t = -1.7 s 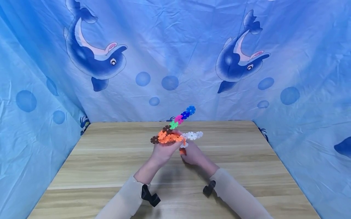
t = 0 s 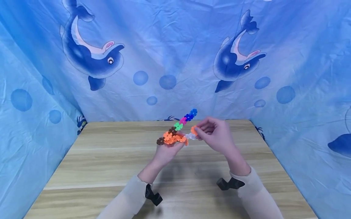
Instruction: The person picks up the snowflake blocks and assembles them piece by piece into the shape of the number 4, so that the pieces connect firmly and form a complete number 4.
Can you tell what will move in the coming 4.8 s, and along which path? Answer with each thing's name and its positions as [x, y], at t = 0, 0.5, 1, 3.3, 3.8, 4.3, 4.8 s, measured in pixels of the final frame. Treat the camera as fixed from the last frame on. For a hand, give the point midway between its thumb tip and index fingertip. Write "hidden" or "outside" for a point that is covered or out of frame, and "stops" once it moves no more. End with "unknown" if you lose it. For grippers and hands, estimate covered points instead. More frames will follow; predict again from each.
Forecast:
orange snowflake block: [194, 130] [192, 134] hidden [192, 134] stops
right hand: [193, 130] [190, 133] [187, 135] unknown

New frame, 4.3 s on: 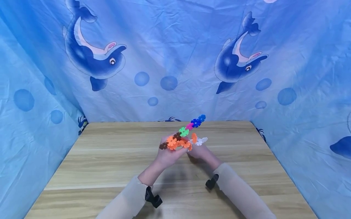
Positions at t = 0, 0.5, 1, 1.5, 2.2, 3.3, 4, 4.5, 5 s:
white snowflake block: hidden [201, 135] [204, 127] [203, 127] [199, 129] stops

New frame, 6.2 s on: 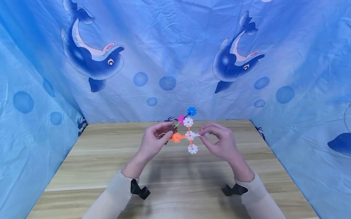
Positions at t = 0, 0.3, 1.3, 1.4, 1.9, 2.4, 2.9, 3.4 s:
multicolored snowflake block assembly: [177, 137] [178, 138] [180, 144] [180, 144] [179, 150] [178, 150] [176, 155] [176, 158]
orange snowflake block: [189, 129] [191, 131] [191, 136] [191, 137] [190, 143] [188, 145] [186, 150] [185, 153]
white snowflake block: [188, 122] [191, 124] [191, 130] [190, 131] [190, 137] [188, 139] [186, 145] [185, 148]
left hand: [170, 129] [171, 130] [173, 141] [173, 142] [173, 147] [171, 147] [169, 152] [169, 154]
right hand: [198, 136] [198, 138] [199, 143] [199, 144] [197, 149] [194, 152] [191, 157] [190, 159]

